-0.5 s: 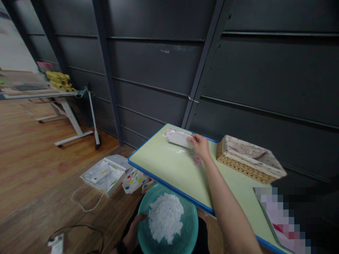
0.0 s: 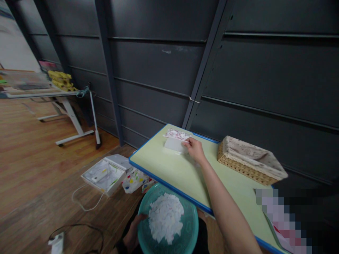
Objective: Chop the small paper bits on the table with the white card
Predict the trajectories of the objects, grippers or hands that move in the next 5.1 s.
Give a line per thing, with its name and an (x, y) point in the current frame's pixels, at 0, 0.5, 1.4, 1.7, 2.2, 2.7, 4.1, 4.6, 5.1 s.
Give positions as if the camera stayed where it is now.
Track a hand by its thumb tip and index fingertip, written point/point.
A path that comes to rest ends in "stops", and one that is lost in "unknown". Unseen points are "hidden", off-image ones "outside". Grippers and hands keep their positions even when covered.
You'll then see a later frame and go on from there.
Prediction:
white card: (175, 145) (173, 146) (173, 153) (165, 164) (160, 160) (195, 133) (184, 138) (183, 140) (182, 139)
teal plastic basin of paper scraps: hidden (165, 222) (159, 213) (159, 213) (159, 214) (159, 213) (161, 217) stops
right hand: (184, 143)/(184, 144) (182, 144)/(183, 145) (179, 151)/(183, 151) (172, 162)/(176, 161) (171, 161)/(174, 158) (203, 135)/(203, 133) (192, 139)/(191, 136) (190, 140)/(189, 136) (188, 140)/(187, 136)

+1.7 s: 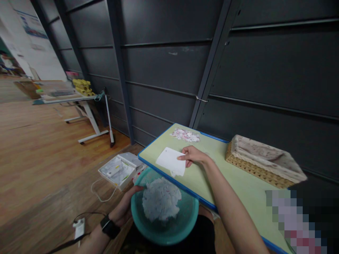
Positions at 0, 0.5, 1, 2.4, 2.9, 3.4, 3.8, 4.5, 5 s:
white card: (171, 161) (166, 156) (201, 132) (190, 136) (189, 138) (188, 137) (189, 139) (192, 139) (193, 139)
right hand: (178, 159)/(181, 158) (176, 158)/(179, 155) (209, 134)/(209, 131) (198, 137)/(197, 134) (196, 138)/(195, 135) (194, 138)/(193, 135) (196, 138)/(195, 134) (202, 136)/(202, 134) (202, 136)/(202, 134)

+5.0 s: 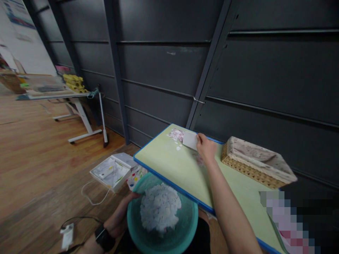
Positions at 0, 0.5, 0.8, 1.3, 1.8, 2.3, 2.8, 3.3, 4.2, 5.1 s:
white card: (190, 140) (189, 142) (191, 144) (188, 146) (186, 145) (184, 145) (191, 147) (186, 147) (180, 141) (180, 142)
right hand: (199, 138)/(199, 135) (198, 138)/(198, 136) (200, 138)/(200, 137) (197, 138)/(197, 137) (194, 138)/(192, 137) (194, 138)/(191, 137) (199, 138)/(197, 137) (194, 138)/(192, 138) (186, 141)/(186, 137) (188, 140)/(187, 137)

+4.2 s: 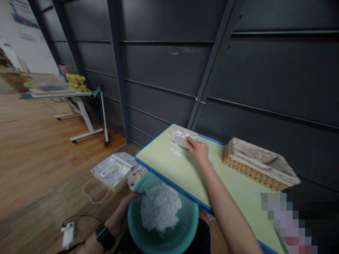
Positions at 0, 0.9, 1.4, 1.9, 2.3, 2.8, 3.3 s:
white card: (182, 142) (182, 143) (178, 145) (187, 155) (186, 163) (177, 167) (179, 163)
teal plastic basin of paper scraps: (163, 213) (163, 213) (162, 212) (160, 211) (159, 211) (158, 208) (159, 207)
left hand: (142, 195)/(146, 198) (144, 195)/(146, 198) (142, 194)/(146, 194) (141, 194)/(145, 193) (142, 195)/(143, 197) (141, 194)/(144, 193) (139, 193)/(146, 190)
right hand: (188, 142)/(187, 138) (189, 141)/(188, 137) (185, 146)/(184, 143) (196, 160)/(193, 156) (198, 169)/(193, 164) (190, 175)/(185, 169) (192, 171)/(188, 164)

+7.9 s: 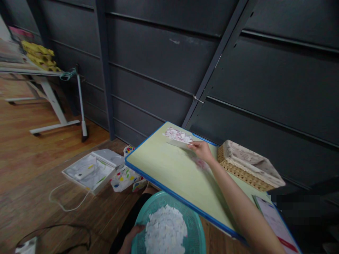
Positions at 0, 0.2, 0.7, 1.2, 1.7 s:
white card: (180, 143) (187, 146) (195, 143) (188, 159) (184, 157)
right hand: (188, 146)/(186, 147) (195, 150)/(193, 151) (203, 148)/(200, 147) (197, 158)/(194, 157) (191, 157)/(190, 157)

